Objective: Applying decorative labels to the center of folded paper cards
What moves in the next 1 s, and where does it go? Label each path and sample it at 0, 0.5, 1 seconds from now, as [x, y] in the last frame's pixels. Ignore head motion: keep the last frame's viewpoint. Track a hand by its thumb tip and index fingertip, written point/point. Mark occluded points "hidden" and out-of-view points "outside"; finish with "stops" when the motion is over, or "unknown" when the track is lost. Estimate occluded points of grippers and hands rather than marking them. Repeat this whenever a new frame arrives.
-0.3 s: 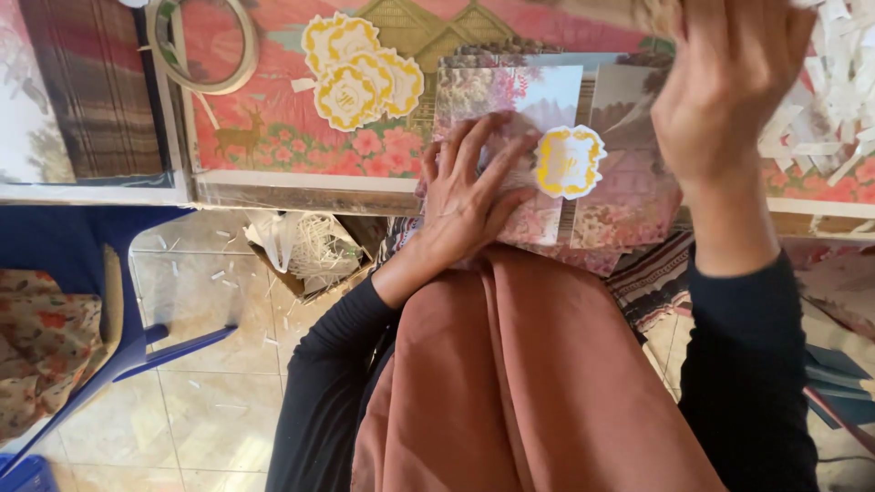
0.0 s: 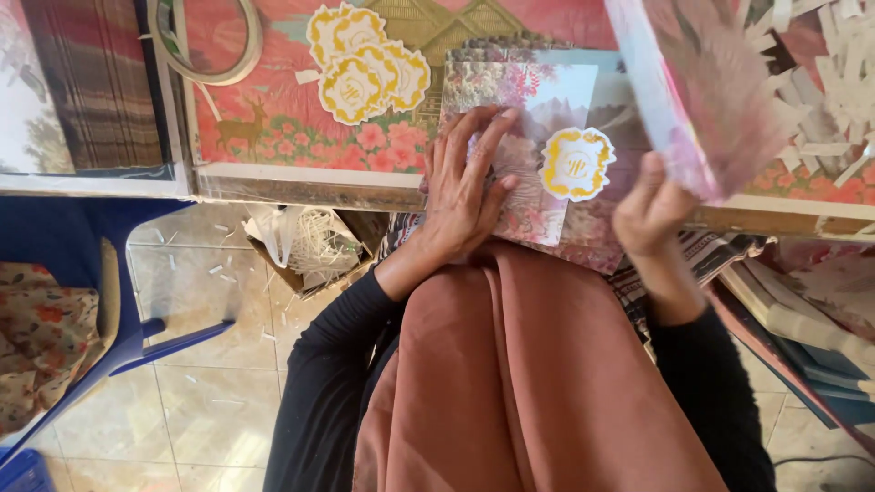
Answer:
folded pink landscape-print card: [697, 93] [563, 157] [560, 167]
yellow and white decorative label: [355, 86] [333, 83] [281, 60]
left hand: [517, 178]/[512, 115] [403, 96]/[349, 61] [293, 78]/[298, 73]
right hand: [657, 162]/[681, 134] [587, 226]/[590, 184] [566, 249]/[596, 200]

